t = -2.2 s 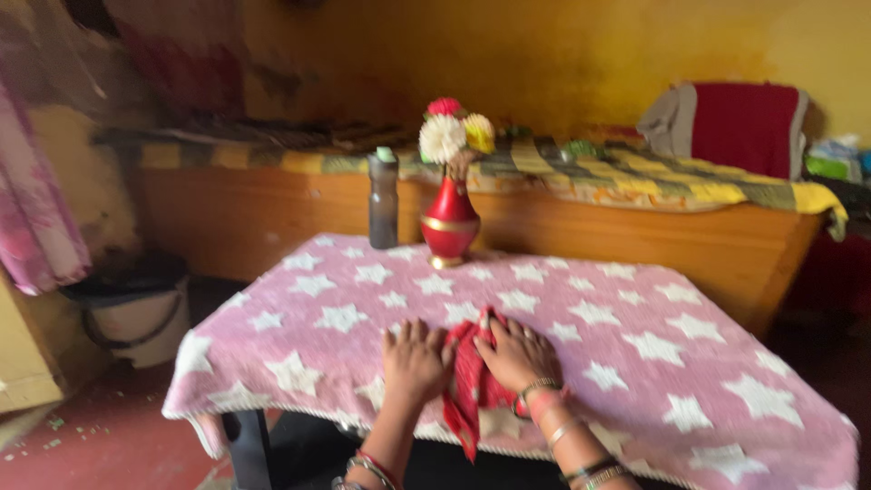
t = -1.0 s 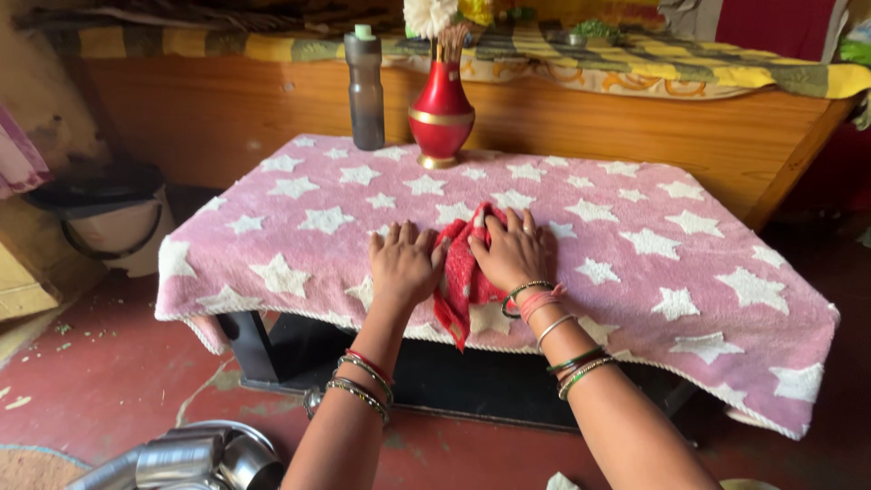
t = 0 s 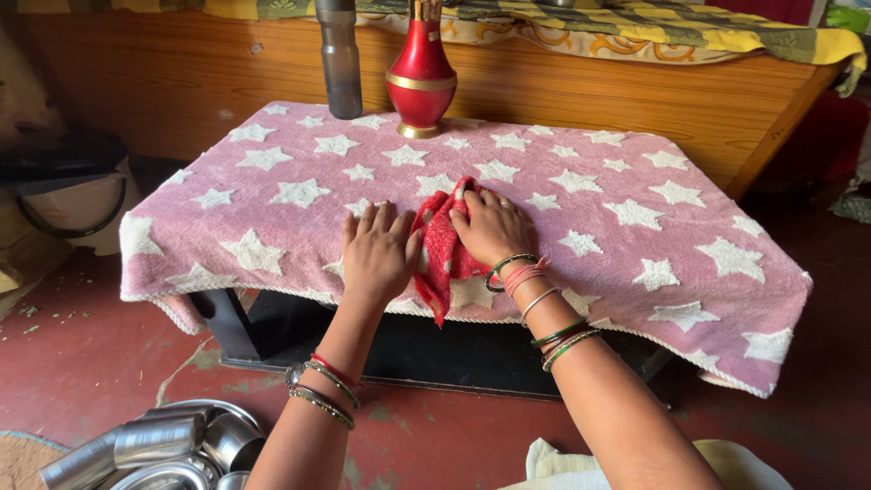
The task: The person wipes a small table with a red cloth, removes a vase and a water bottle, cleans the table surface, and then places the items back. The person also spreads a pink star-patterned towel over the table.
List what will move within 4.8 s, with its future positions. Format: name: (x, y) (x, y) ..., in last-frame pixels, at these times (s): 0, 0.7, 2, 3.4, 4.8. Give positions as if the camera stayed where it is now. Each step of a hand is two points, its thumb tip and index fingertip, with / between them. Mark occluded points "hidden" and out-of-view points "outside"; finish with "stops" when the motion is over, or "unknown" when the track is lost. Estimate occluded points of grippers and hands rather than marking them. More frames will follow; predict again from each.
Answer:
red cloth with white hearts: (444, 245) (439, 249) (449, 144) (439, 143) (433, 147)
left hand: (419, 233)/(406, 210) (409, 212)/(392, 207) (379, 188)/(369, 202) (411, 86)/(378, 82) (416, 85)/(391, 73)
right hand: (455, 212)/(468, 199) (453, 215)/(466, 194) (471, 89)/(459, 96) (462, 97)/(464, 82) (459, 97)/(451, 88)

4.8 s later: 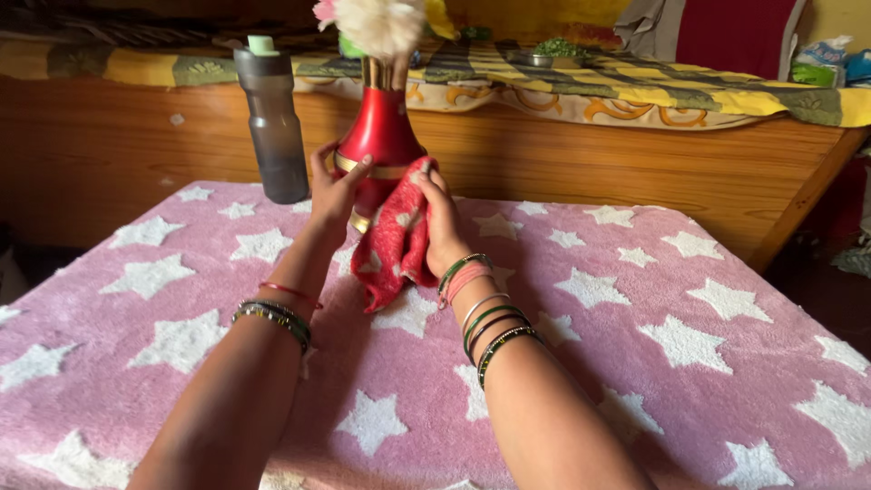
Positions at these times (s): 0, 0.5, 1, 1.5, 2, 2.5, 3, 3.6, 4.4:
red cloth with white hearts: (395, 240) (417, 244) (410, 234) (432, 266) outside outside outside outside outside
red vase with flowers: (381, 144) (411, 150) (353, 148) (218, 344) outside outside outside outside outside
left hand: (369, 162)/(339, 145) (393, 158)/(350, 142) (355, 157)/(296, 110) (179, 347)/(167, 297) outside outside outside outside outside
right hand: (425, 177)/(415, 163) (464, 168)/(458, 165) (449, 148)/(430, 121) (497, 205)/(466, 146) outside outside outside outside outside

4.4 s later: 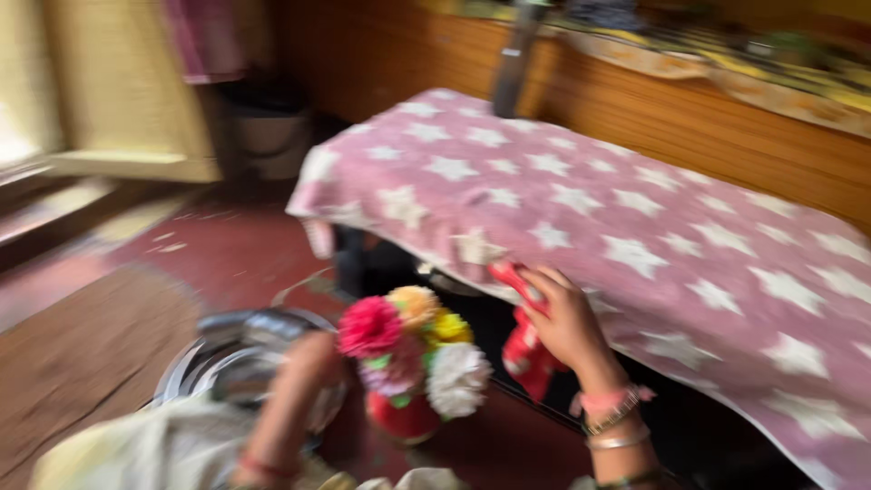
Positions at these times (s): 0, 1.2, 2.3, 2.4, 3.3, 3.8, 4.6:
red cloth with white hearts: (527, 338) (544, 166) (526, 167) (522, 167) (521, 159) (504, 161) (514, 149)
gray water bottle with green cap: (516, 60) (516, 60) (528, 52) (522, 55) (507, 28) (490, 72) (483, 74)
left hand: (346, 377)/(337, 362) (521, 172)/(499, 150) (523, 108)/(490, 82) (525, 102)/(487, 68) (525, 74)/(492, 64) (493, 146)/(467, 116) (491, 147)/(458, 123)
right hand: (526, 301)/(521, 268) (547, 122)/(549, 112) (557, 121)/(547, 126) (554, 122)/(546, 125) (538, 109)/(537, 119) (489, 129)/(498, 114) (510, 98)/(509, 92)

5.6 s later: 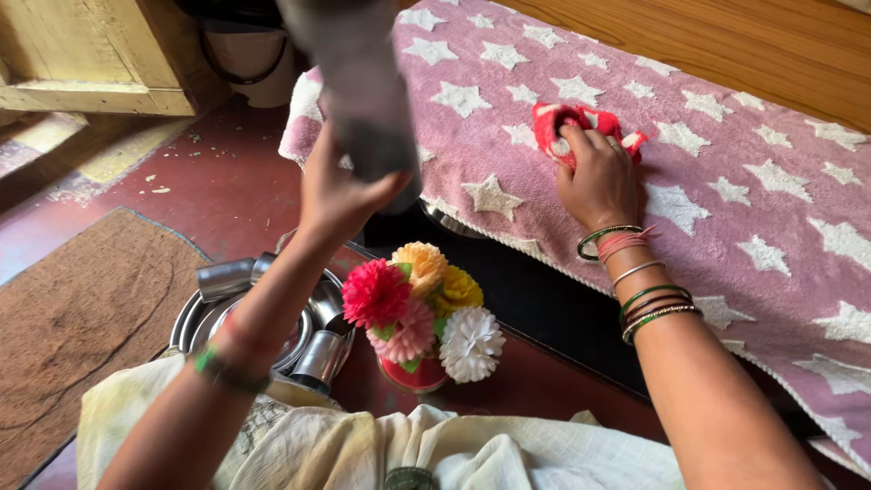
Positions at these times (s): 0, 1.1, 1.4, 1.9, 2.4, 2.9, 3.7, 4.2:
red cloth with white hearts: (572, 129) (635, 371) (680, 421) (562, 418) (560, 392) (591, 333) (689, 354) (838, 288)
gray water bottle with green cap: (357, 88) (575, 223) (609, 338) (526, 351) (508, 352) (511, 354) (519, 359) (519, 359)
pink star-patterned towel: (612, 170) (612, 170) (612, 170) (612, 170) (612, 170) (617, 180) (612, 163) (621, 124)
left hand: (402, 174)/(364, 116) (552, 366)/(537, 270) (610, 414)/(593, 347) (522, 393)/(508, 351) (510, 377)/(490, 351) (562, 322)/(557, 291) (431, 155)/(429, 157) (387, 17)/(404, 41)
right hand: (567, 161)/(566, 128) (619, 336)/(620, 322) (635, 401)/(628, 380) (534, 393)/(528, 357) (549, 351)/(538, 329) (628, 313)/(640, 297) (807, 299)/(764, 285) outside

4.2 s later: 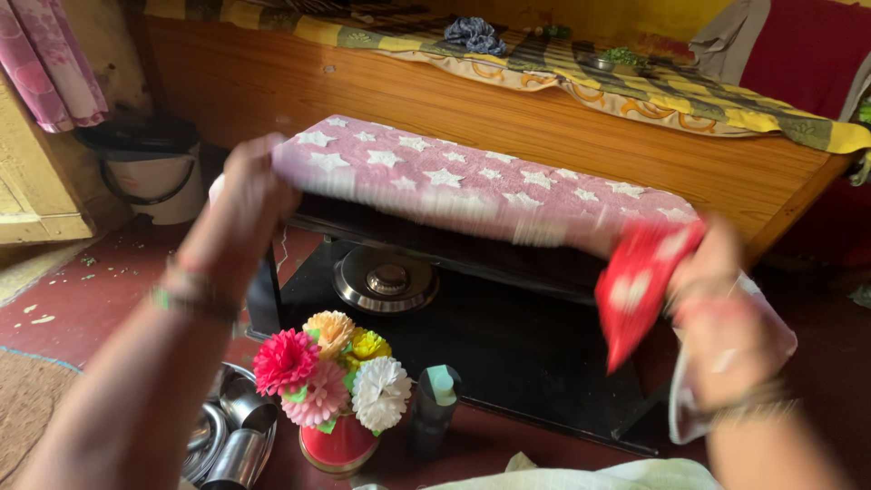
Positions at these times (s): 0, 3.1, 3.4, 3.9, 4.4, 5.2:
red cloth with white hearts: (640, 283) (537, 212) (499, 258) (367, 199) (602, 224) (536, 230)
pink star-patterned towel: (483, 191) (309, 99) (216, 149) (251, 194) stops
left hand: (274, 129)/(290, 145) outside (257, 98)/(188, 85) (299, 175)/(254, 170) (303, 170)/(262, 151) (290, 168)/(261, 152)
right hand: (665, 266)/(662, 254) (520, 133)/(523, 138) (485, 237)/(498, 216) (347, 189)/(348, 166) (575, 212)/(593, 202) (529, 227)/(533, 210)

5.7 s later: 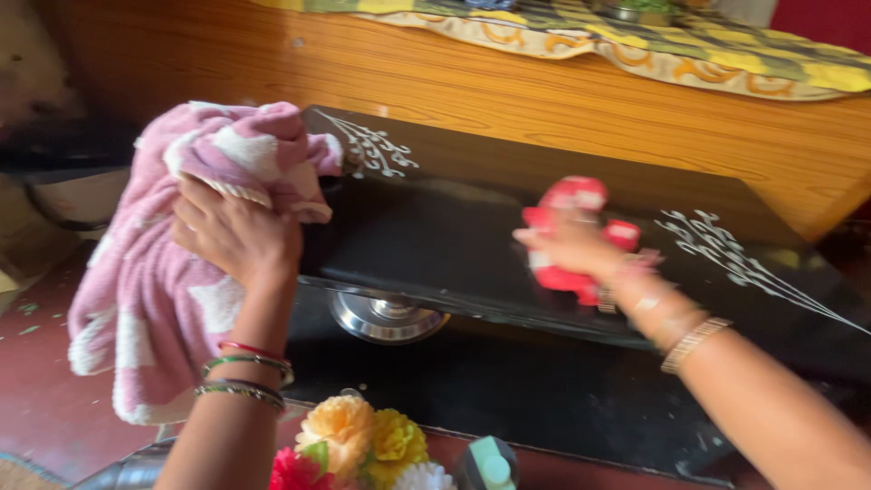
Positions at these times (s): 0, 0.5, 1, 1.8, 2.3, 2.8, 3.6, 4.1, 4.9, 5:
red cloth with white hearts: (577, 240) (339, 177) (452, 146) (493, 186) (618, 173) (742, 213) (848, 384) (580, 204) (630, 248) (534, 238)
pink star-patterned towel: (191, 238) (198, 226) (204, 223) (184, 230) (199, 216) (204, 203) (168, 233) (187, 219) (188, 221) (184, 226)
left hand: (265, 190)/(206, 172) (279, 183)/(197, 175) (285, 193)/(228, 169) (280, 191)/(198, 176) (283, 199)/(211, 188) (275, 203)/(210, 197) (265, 189)/(201, 181) (275, 194)/(202, 188) (273, 191)/(193, 164) (280, 192)/(193, 164)
right hand: (527, 237)/(553, 214) (283, 186)/(267, 170) (424, 140)/(435, 138) (449, 183)/(458, 165) (583, 167)/(598, 158) (694, 194)/(734, 195) (846, 312)/(870, 327) (565, 233)/(561, 206) (572, 282)/(588, 263) (504, 284)/(505, 267)

